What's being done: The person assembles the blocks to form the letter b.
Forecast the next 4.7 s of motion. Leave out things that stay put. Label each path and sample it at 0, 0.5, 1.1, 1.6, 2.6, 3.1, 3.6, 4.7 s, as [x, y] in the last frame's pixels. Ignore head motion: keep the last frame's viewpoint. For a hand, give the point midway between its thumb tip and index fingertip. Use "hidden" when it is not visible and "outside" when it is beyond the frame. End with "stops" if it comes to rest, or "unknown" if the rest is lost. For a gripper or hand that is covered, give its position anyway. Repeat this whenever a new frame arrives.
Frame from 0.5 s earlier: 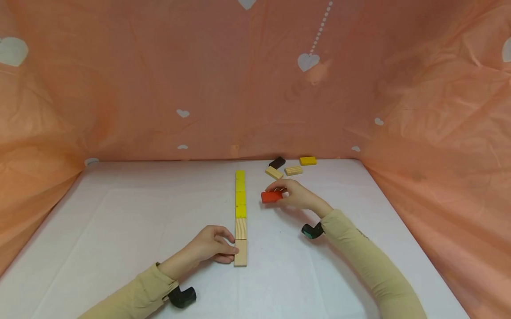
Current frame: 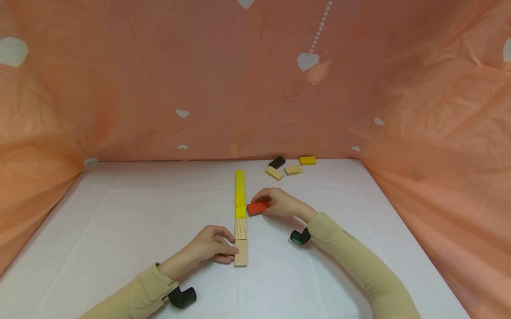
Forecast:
plain wooden block: [274, 173] [274, 173] [274, 173] [274, 173] [274, 173] [275, 176] [275, 177] [280, 195]
right hand: [255, 208] [253, 209] [254, 206] [270, 183] [271, 174] [274, 174] [274, 176] [279, 193]

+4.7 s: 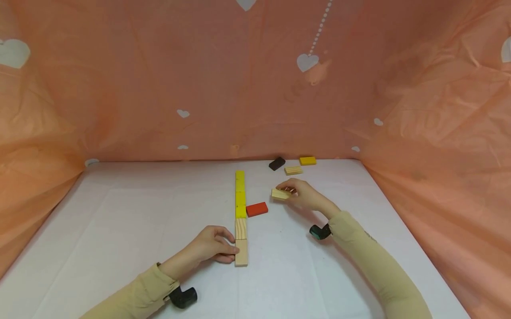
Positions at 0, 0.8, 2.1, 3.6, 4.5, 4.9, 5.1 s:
plain wooden block: [280, 195] [278, 205] stops
right hand: [279, 194] [276, 205] [277, 205] [289, 169] [289, 171] stops

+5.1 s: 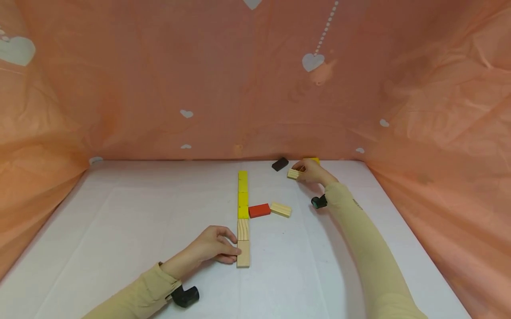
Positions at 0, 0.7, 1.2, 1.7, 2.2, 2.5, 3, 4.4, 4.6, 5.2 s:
striped wooden block: [294, 175] [300, 176] [308, 191] [304, 213] [301, 222] [300, 222] [299, 223] stops
right hand: [292, 175] [298, 175] [308, 189] [303, 211] [299, 218] [298, 218] [297, 218] [295, 223] [295, 223] [299, 194]

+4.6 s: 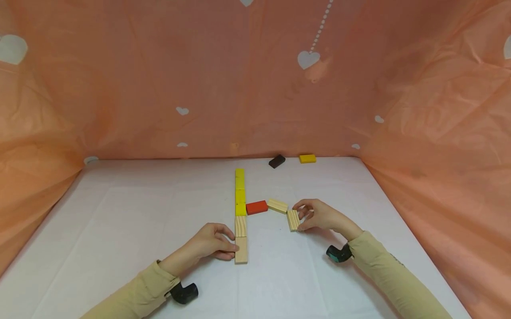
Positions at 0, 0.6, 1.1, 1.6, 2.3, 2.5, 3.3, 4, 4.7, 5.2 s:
black block: [276, 161] [276, 161] [276, 161] [276, 161] [277, 161] [277, 162] [278, 167] [285, 178] [278, 219] [267, 243]
right hand: [293, 219] [296, 191] [292, 160] [282, 154] [276, 161] [275, 163] [274, 168] [279, 180] [273, 222] [261, 248]

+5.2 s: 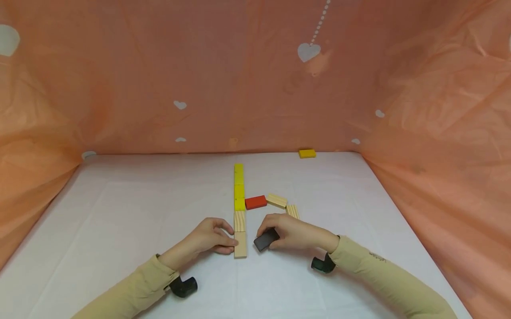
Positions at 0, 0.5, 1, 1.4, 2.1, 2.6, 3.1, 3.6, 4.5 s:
black block: [266, 239] [261, 248] stops
right hand: [260, 244] [254, 252] [253, 252] [261, 245] [294, 211] [292, 214] [288, 212] stops

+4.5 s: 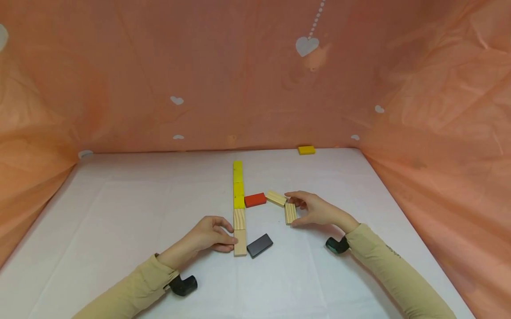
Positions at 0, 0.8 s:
right hand: [284, 210] [298, 174]

